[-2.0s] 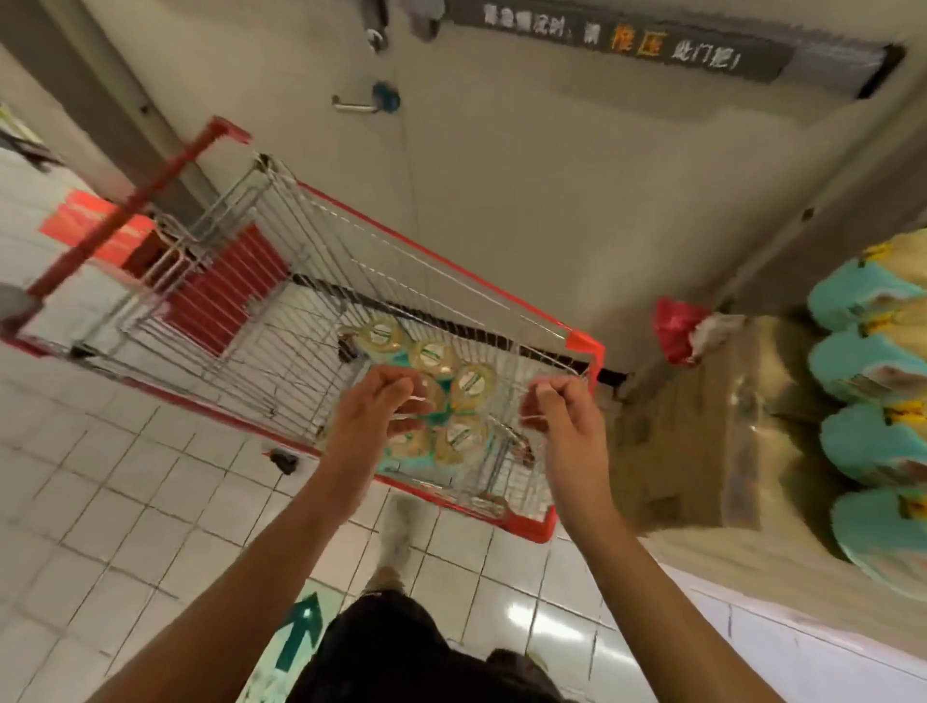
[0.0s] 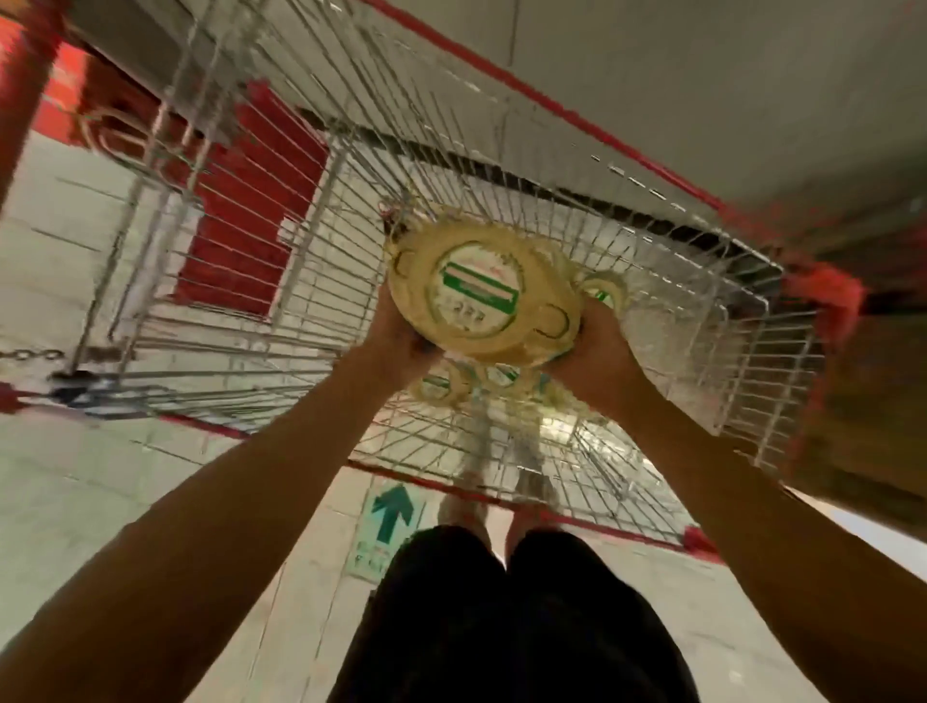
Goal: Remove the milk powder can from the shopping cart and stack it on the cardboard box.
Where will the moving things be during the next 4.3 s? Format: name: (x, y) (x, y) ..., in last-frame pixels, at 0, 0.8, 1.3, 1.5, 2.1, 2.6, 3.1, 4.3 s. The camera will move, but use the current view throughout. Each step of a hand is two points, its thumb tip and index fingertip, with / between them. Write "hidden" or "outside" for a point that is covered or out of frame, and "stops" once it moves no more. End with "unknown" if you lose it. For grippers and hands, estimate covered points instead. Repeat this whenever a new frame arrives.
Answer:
teal can with gold lid: (482, 294) outside hidden hidden hidden hidden hidden hidden
left hand: (423, 279)/(465, 289) outside outside outside unknown
right hand: (523, 367)/(520, 315) outside unknown

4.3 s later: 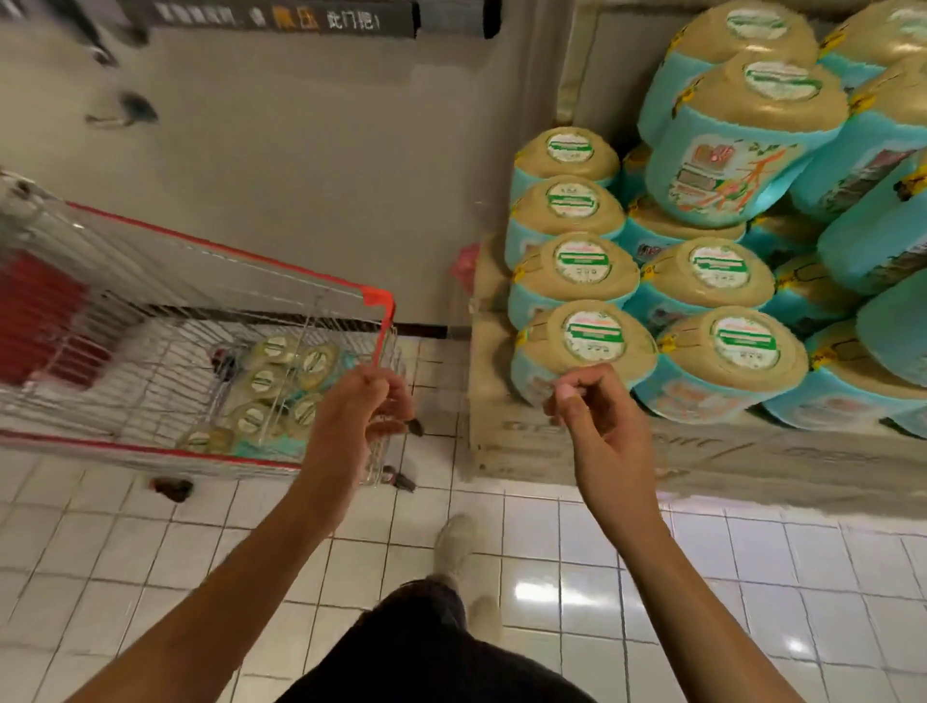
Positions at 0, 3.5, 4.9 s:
teal can with gold lid: (204, 441) (53, 287) (672, 209)
left hand: (381, 389)/(403, 394) (84, 300)/(115, 309) (608, 253)/(619, 224)
right hand: (562, 385)/(556, 393) (119, 336)/(115, 331) (729, 278)/(730, 238)

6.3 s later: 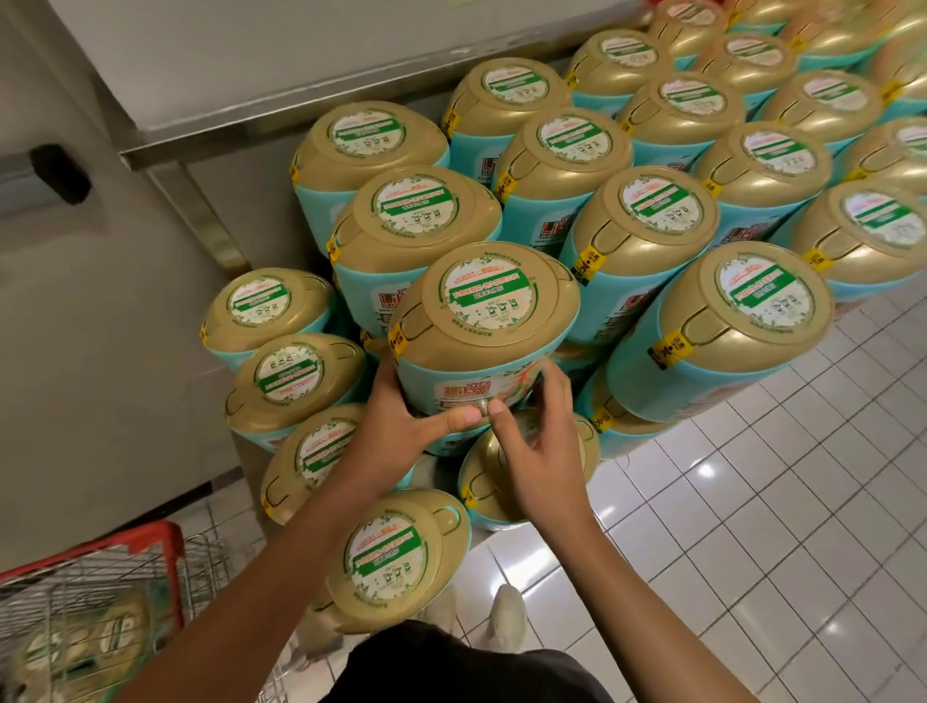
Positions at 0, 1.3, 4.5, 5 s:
left hand: (479, 414)/(430, 346) outside unknown
right hand: (494, 396)/(524, 347) outside unknown

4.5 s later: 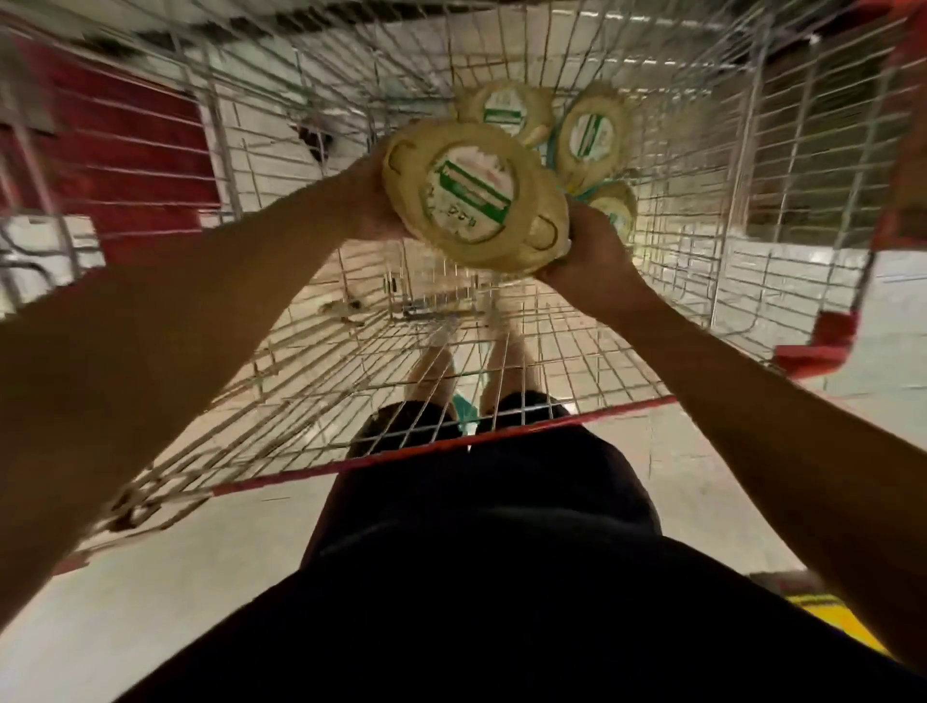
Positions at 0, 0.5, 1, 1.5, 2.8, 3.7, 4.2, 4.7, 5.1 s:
teal can with gold lid: hidden (790, 268) outside outside hidden hidden hidden hidden hidden

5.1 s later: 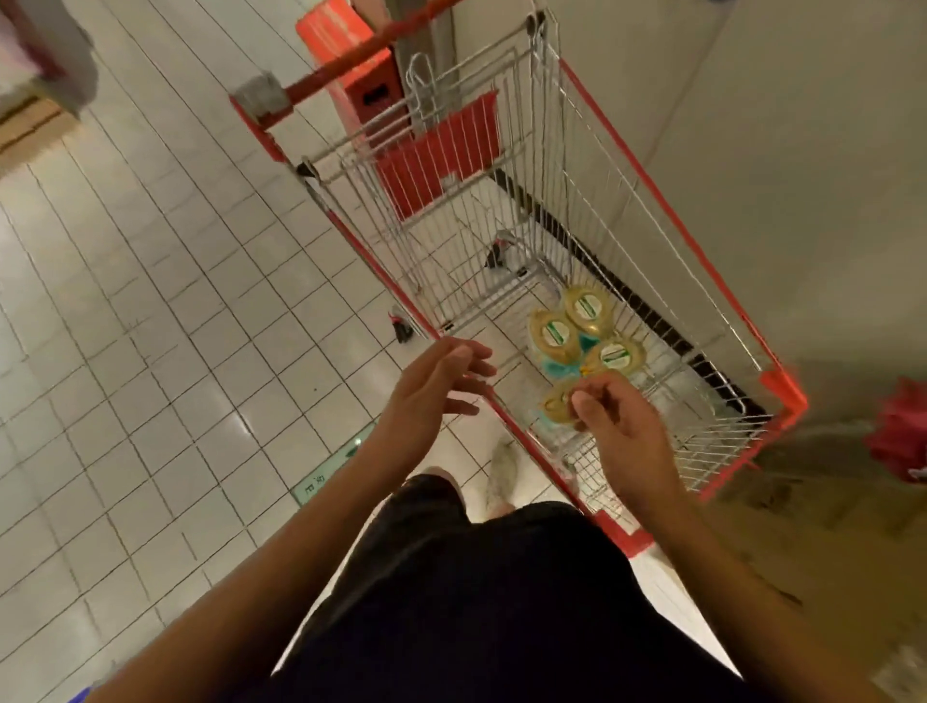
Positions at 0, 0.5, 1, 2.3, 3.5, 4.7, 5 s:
teal can with gold lid: (555, 341) (555, 341) (555, 341) (565, 270) outside outside outside
left hand: (456, 349)/(486, 356) (594, 258)/(593, 281) (540, 295)/(535, 302) (564, 242)/(578, 271) outside outside outside
right hand: (578, 391)/(568, 397) (582, 299)/(578, 295) (572, 328)/(579, 324) (567, 297)/(575, 280) outside outside outside

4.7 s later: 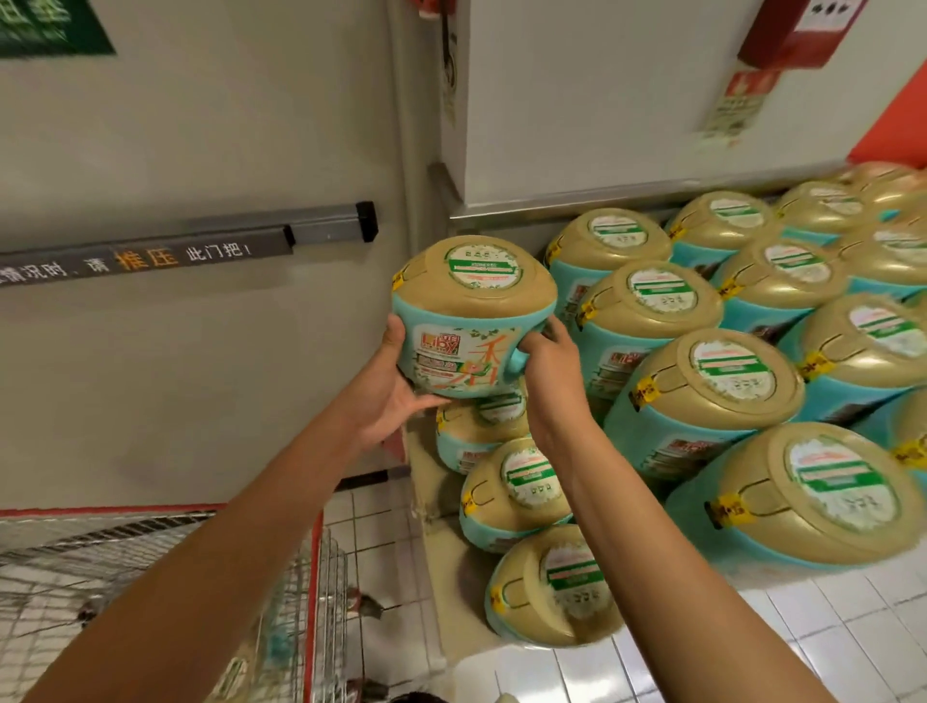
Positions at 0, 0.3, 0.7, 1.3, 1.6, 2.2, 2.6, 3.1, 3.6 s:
teal can with gold lid: (472, 315) (472, 308) (480, 295) (485, 298) (484, 289) (484, 289) (484, 289) hidden hidden
left hand: (410, 315)/(446, 323) (414, 302)/(441, 313) (428, 290)/(438, 303) (431, 314)/(430, 313) (406, 358)/(418, 358) outside outside outside outside
right hand: (516, 338)/(521, 301) (518, 319)/(537, 297) (476, 329)/(501, 298) (501, 339)/(527, 310) (518, 372)/(527, 347) outside/(377, 686) outside outside outside

